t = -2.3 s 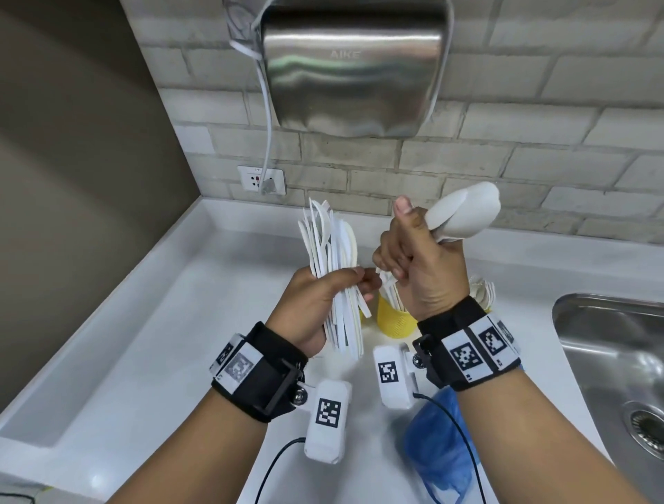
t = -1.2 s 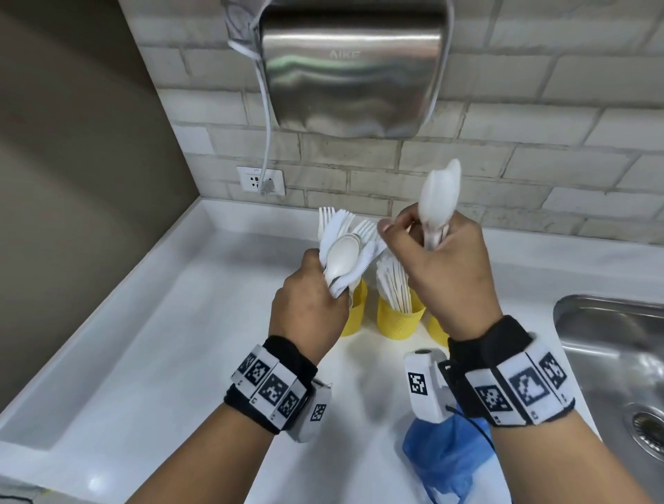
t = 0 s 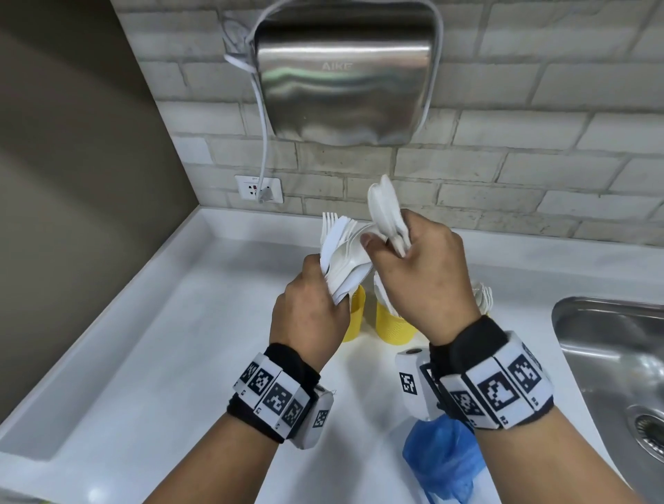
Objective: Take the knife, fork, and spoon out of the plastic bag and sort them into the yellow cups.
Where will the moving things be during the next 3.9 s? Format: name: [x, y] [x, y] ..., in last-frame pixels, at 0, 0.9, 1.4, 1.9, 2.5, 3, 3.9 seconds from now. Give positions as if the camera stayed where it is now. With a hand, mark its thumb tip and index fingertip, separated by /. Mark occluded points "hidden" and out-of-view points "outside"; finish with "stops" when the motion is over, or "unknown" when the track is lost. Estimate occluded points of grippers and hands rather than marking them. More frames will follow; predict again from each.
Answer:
bundle of mixed white plastic cutlery: [343, 260] [312, 273] [341, 294] [344, 285] [357, 255] [352, 255] [331, 265]
bunch of white plastic spoons: [392, 225] [450, 237] [409, 254] [401, 263] [435, 245] [420, 216] [514, 193]
left hand: [340, 286]/[329, 268] [337, 267]/[337, 277] [378, 300]/[379, 301] [378, 290]/[377, 286] [376, 278]/[359, 259] [352, 276]/[332, 265] [339, 289]/[326, 278]
right hand: [370, 233]/[386, 248] [426, 226]/[422, 233] [386, 237]/[369, 244] [388, 236]/[362, 261] [420, 217]/[404, 245] [383, 217]/[396, 235] [478, 181]/[471, 195]

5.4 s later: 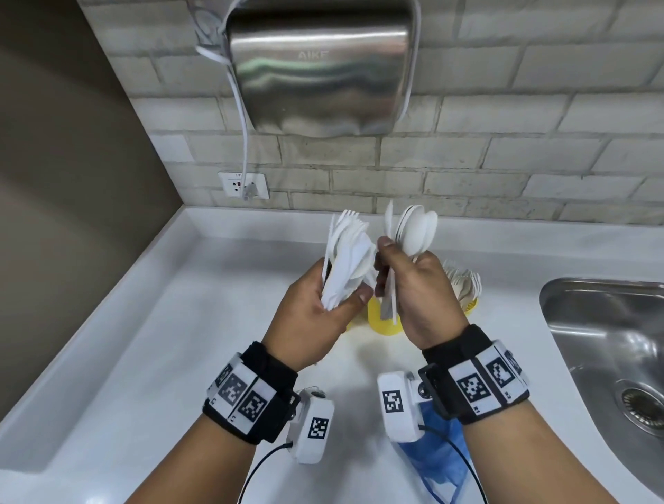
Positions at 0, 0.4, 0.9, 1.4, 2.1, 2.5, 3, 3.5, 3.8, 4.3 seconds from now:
bundle of mixed white plastic cutlery: [345, 264] [331, 315] [304, 306] [281, 303] [291, 288] [292, 290] [307, 307] [311, 308] [316, 310] [321, 311]
bunch of white plastic spoons: [406, 247] [416, 248] [404, 276] [373, 251] [328, 269] [323, 277] hidden hidden hidden hidden
left hand: [365, 289]/[360, 278] [359, 315]/[363, 304] [336, 305]/[344, 301] [306, 294]/[304, 312] [318, 294]/[310, 294] [326, 299]/[321, 303] [334, 301]/[340, 301] [333, 301]/[338, 307] [339, 305]/[344, 317] [341, 307]/[344, 309]
right hand: [383, 239]/[376, 261] [386, 239]/[383, 231] [377, 267]/[371, 274] [352, 249]/[362, 265] [322, 272]/[336, 270] [337, 250]/[333, 249] [324, 285]/[326, 289] [331, 277]/[333, 290] [333, 261]/[337, 274] [350, 243]/[349, 264]

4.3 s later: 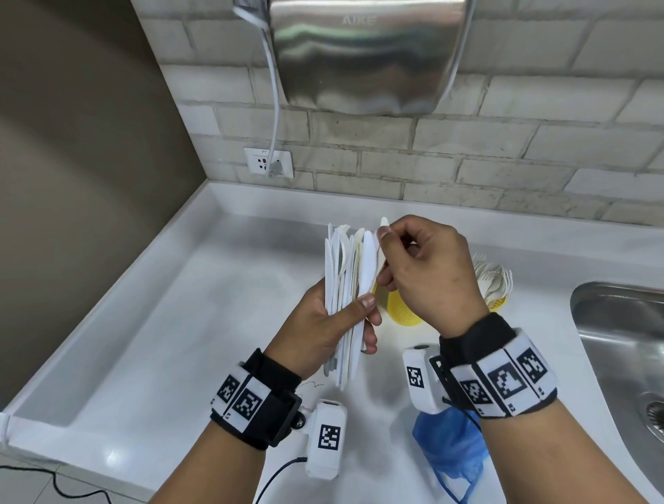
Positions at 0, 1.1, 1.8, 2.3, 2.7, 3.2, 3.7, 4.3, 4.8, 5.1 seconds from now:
bunch of white plastic knives: [381, 255] [433, 233] [437, 231] [401, 235] [422, 221] [457, 220] [408, 207] [386, 222] [389, 219] [413, 209]
left hand: [369, 294]/[370, 296] [369, 290]/[372, 291] [369, 304]/[379, 294] [376, 298]/[374, 283] [377, 293]/[371, 295] [374, 293]/[371, 292] [378, 296]/[377, 290] [379, 284]/[373, 297] [374, 285]/[374, 297] [374, 281]/[373, 297]
right hand: [384, 228]/[381, 250] [437, 214]/[421, 227] [399, 225]/[415, 270] [372, 253]/[382, 267] [390, 237]/[402, 256] [451, 208]/[437, 213] [372, 215]/[382, 233] [363, 241]/[379, 262] [377, 242]/[395, 264] [390, 225]/[408, 254]

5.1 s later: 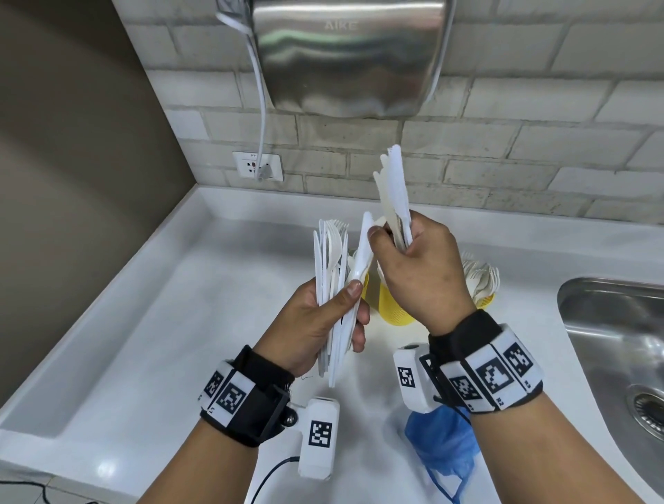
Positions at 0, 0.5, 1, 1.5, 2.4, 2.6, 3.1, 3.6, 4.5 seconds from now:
bundle of mixed white plastic cutlery: [334, 293] [331, 290] [337, 293] [330, 295] [335, 287] [336, 289] [337, 284] stops
bunch of white plastic knives: [397, 210] [408, 213] [455, 227] [459, 200] [388, 220] [388, 222] [423, 207] [433, 219] [451, 209]
left hand: [361, 282]/[361, 298] [359, 279]/[364, 290] [364, 288]/[361, 296] [362, 283]/[375, 281] [358, 277]/[360, 294] [356, 275]/[369, 289] [354, 271]/[364, 283] [358, 269]/[364, 282] [362, 265]/[372, 275]
right hand: [376, 226]/[394, 254] [374, 226]/[387, 254] [445, 206]/[430, 223] [409, 187]/[404, 240] [360, 247]/[357, 236] [359, 253]/[360, 241] [388, 224]/[395, 227] [386, 228]/[401, 241] [415, 205]/[408, 214]

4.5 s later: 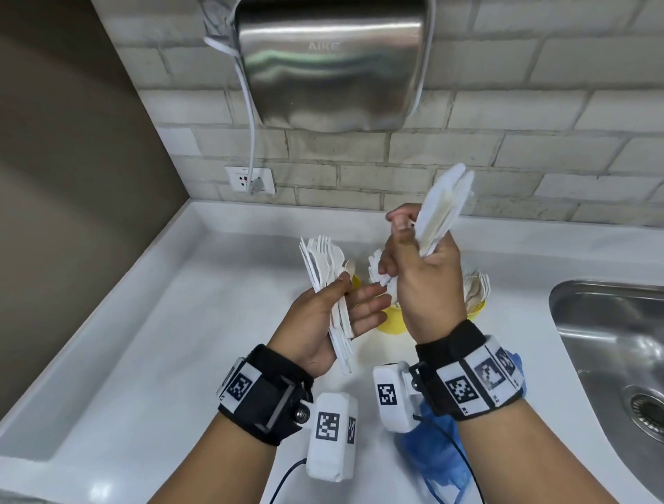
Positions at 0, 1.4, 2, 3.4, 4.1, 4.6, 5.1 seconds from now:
bundle of mixed white plastic cutlery: [331, 293] [345, 269] [350, 272] [310, 295] [327, 298] [332, 274] [339, 277]
bunch of white plastic knives: [435, 220] [385, 233] [408, 228] [451, 249] [403, 240] [446, 235] [414, 231]
left hand: [352, 277]/[362, 286] [352, 283]/[338, 279] [351, 292]/[338, 275] [328, 279]/[339, 297] [348, 278]/[351, 300] [339, 281]/[327, 289] [333, 289]/[322, 287]
right hand: [400, 217]/[393, 226] [349, 257]/[367, 250] [375, 243]/[383, 252] [450, 223]/[444, 223] [373, 238]/[369, 268] [403, 225]/[409, 263] [370, 240]/[380, 246]

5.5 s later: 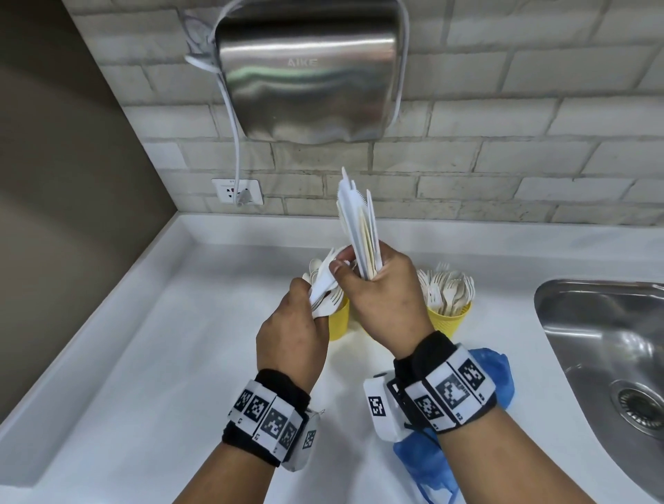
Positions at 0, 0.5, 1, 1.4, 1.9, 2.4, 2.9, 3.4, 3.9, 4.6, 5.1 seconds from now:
bundle of mixed white plastic cutlery: [325, 288] [344, 279] [348, 282] [338, 298] [300, 314] [337, 313] [357, 289] [371, 304] [330, 282] [343, 294] [366, 291]
bunch of white plastic knives: [363, 236] [398, 229] [399, 225] [457, 235] [465, 275] [435, 263] [432, 321] [429, 326] [464, 291] [498, 260] [447, 258]
left hand: [318, 306]/[310, 299] [333, 296]/[326, 283] [340, 296]/[329, 284] [337, 304]/[324, 306] [317, 298]/[336, 316] [359, 297]/[371, 309] [379, 281]/[404, 290] [412, 291]/[404, 296] [364, 265]/[360, 295] [380, 294]/[369, 311] [398, 275]/[407, 273]
right hand: [338, 262]/[342, 265] [367, 250]/[367, 256] [380, 240]/[382, 247] [421, 234]/[414, 249] [450, 258]/[440, 257] [407, 260]/[396, 274] [404, 310]/[393, 319] [397, 309]/[378, 297] [437, 287]/[433, 301] [467, 237]/[472, 270] [409, 258]/[413, 268]

